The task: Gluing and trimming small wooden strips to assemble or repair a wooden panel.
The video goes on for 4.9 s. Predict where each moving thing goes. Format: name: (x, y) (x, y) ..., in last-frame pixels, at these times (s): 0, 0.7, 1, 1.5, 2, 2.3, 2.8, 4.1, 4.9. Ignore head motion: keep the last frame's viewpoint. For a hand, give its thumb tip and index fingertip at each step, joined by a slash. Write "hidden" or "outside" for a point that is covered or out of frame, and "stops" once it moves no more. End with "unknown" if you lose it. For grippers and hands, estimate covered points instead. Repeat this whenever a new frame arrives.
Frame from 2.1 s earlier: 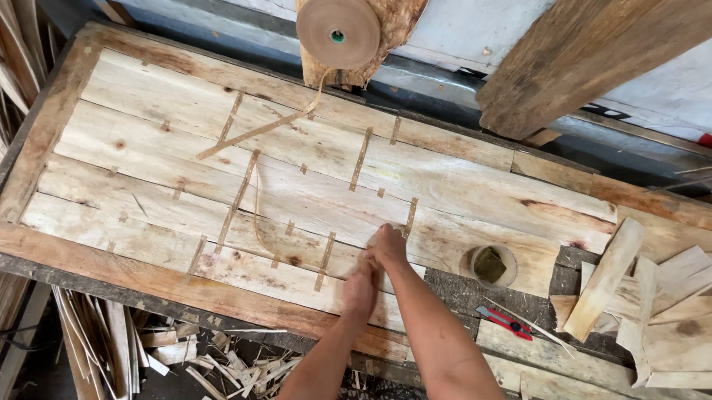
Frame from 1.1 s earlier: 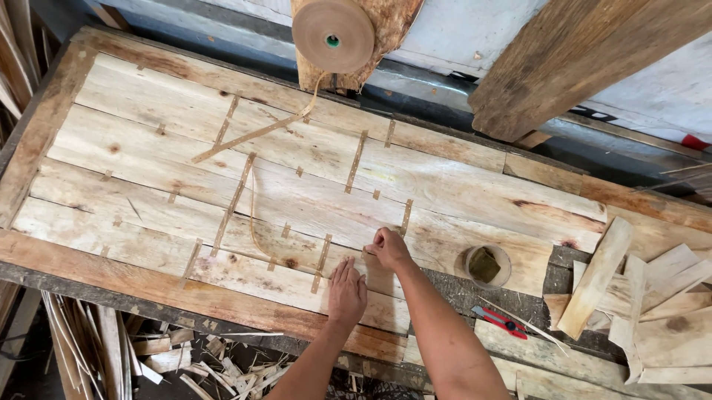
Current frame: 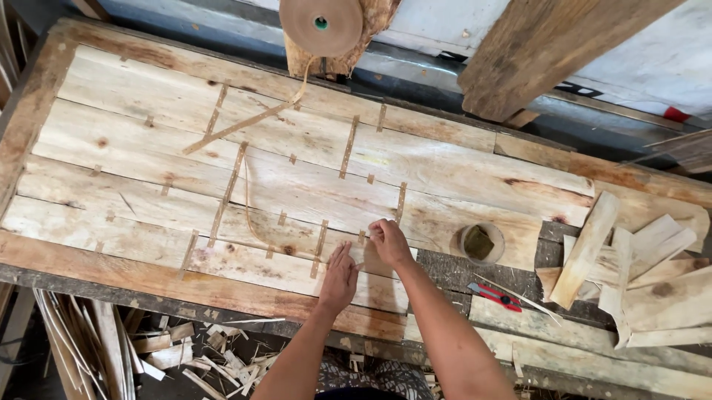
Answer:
small brown paper tape piece: (368, 236) (370, 274) (368, 284) (377, 294) (463, 276) (496, 256) (486, 252) (473, 260) (335, 289)
left hand: (357, 265)/(353, 265) (363, 271)/(357, 254) (363, 289)/(360, 289) (370, 298)/(367, 298) (423, 289)/(414, 276) (479, 285)/(480, 267) (495, 274)/(499, 252) (426, 287)/(426, 266) (297, 306)/(303, 278)
right hand: (372, 237)/(372, 228) (372, 286)/(385, 280) (374, 286)/(385, 279) (382, 295)/(383, 292) (459, 272)/(459, 272) (505, 258)/(506, 258) (497, 253)/(494, 254) (474, 260)/(474, 259) (337, 288)/(345, 288)

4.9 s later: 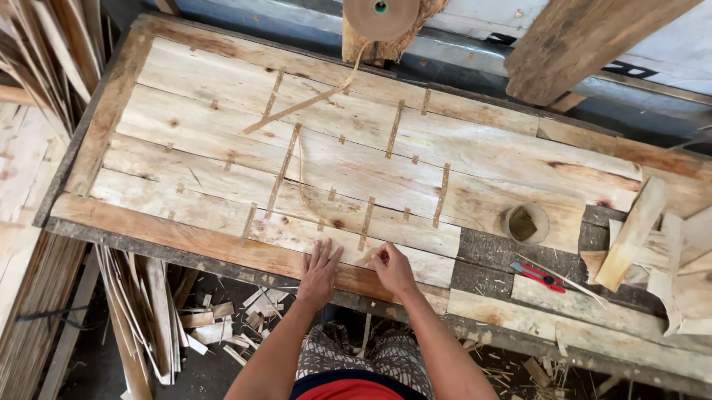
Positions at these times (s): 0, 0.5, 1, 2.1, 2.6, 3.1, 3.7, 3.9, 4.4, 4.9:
small brown paper tape piece: (370, 256) (343, 253) stops
right hand: (372, 255)/(380, 255) (342, 260)/(349, 256) (340, 258)/(343, 256) (342, 254)/(345, 253) (342, 255)/(352, 243) (340, 263)/(350, 245) (348, 254)/(353, 247) (350, 248)/(350, 248) (343, 259)/(350, 252) (338, 257)/(342, 255)

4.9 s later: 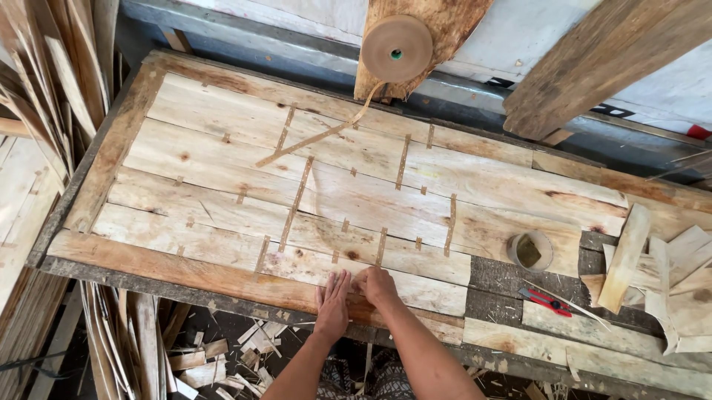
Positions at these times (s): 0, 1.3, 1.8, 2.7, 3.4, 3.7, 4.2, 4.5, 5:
small brown paper tape piece: (357, 279) (384, 274) (390, 292) (430, 303) hidden hidden hidden hidden hidden
long curled brown paper tape strip: (317, 206) (317, 206) (317, 206) (317, 206) (317, 206) (440, 269) (457, 279) (454, 269) (433, 280)
left hand: (341, 302)/(346, 273) (350, 306)/(348, 274) (372, 294)/(366, 268) (415, 301)/(415, 299) (456, 280)/(455, 273) (457, 278)/(455, 266) (457, 286)/(459, 278) (464, 270)/(462, 265) (510, 269)/(509, 264)
right hand: (355, 288)/(358, 285) (380, 280)/(389, 273) (403, 295)/(403, 291) (447, 305)/(448, 296) (514, 301)/(513, 293) (516, 299)/(515, 293) (512, 284)/(518, 287) (513, 282)/(514, 282) (521, 267)/(519, 266)

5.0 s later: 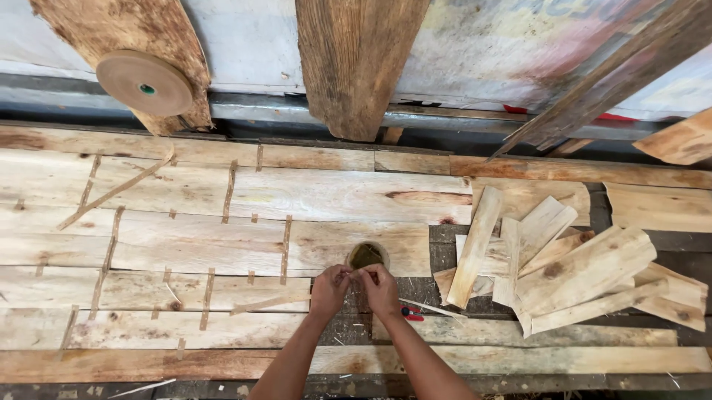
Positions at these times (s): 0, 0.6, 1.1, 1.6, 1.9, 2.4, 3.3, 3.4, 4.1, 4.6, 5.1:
long curled brown paper tape strip: (284, 300) (304, 310) (286, 301) (273, 277) (264, 265) (278, 265) stops
short brown paper tape strip: hidden hidden hidden (340, 267) (342, 278) (362, 253) (372, 258) (373, 258) (370, 253) (369, 257) (361, 275)
left hand: (349, 275)/(349, 270) (361, 279)/(359, 277) (342, 273)/(338, 261) (318, 252)/(323, 247) (310, 237)/(307, 213) (349, 268)/(346, 275) (365, 262)/(354, 269) (367, 264)/(353, 271) (361, 266)/(355, 270) (363, 274)/(356, 278) (355, 291)/(351, 302)
right hand: (360, 271)/(361, 269) (378, 263)/(382, 251) (346, 273)/(346, 266) (344, 259)/(344, 264) (345, 260)/(349, 249) (369, 250)/(375, 238) (364, 262)/(383, 250) (365, 262)/(384, 251) stops

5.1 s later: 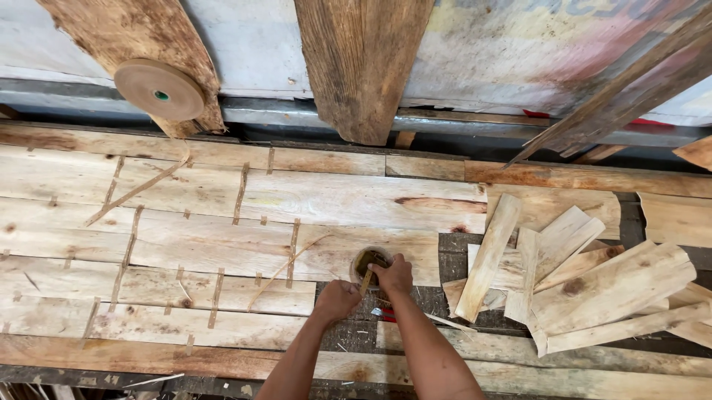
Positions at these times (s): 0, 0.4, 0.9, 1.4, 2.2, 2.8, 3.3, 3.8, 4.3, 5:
short brown paper tape strip: (366, 280) (373, 259) (387, 242) (393, 232) (398, 202) (398, 200) (396, 200) (397, 201) (399, 185) (400, 181)
left hand: (359, 295)/(355, 306) (364, 275)/(367, 280) (381, 263)/(381, 268) (395, 252)/(384, 241) (385, 204)/(382, 181) (385, 199)/(381, 179) (386, 199)/(380, 174) stops
right hand: (369, 266)/(392, 261) (393, 249)/(405, 254) (393, 236)/(390, 239) (407, 221)/(405, 221) (401, 192)/(400, 195) (402, 191)/(400, 194) (400, 192)/(398, 194) (401, 193)/(399, 195) (402, 178)/(402, 181) (403, 173)/(406, 176)

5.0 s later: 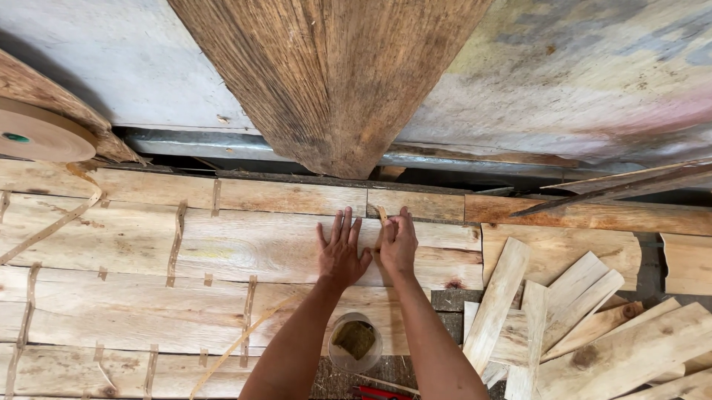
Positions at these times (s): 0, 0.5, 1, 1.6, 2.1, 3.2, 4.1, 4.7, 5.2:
short brown paper tape strip: (383, 228) (382, 224) (373, 218) (368, 215) (367, 216) (368, 217) (370, 221) stops
left hand: (368, 249)/(355, 217) (368, 249)/(356, 217) (367, 248)/(356, 216) (365, 250)/(354, 214) (367, 253)/(358, 204) (371, 255)/(367, 197) stops
right hand: (387, 220)/(390, 221) (388, 217)/(387, 216) (376, 209)/(377, 206) (373, 208)/(384, 209) (372, 208)/(383, 209) (372, 210)/(383, 211) (372, 211)/(383, 212) (374, 212)/(383, 215) (373, 205)/(384, 217)

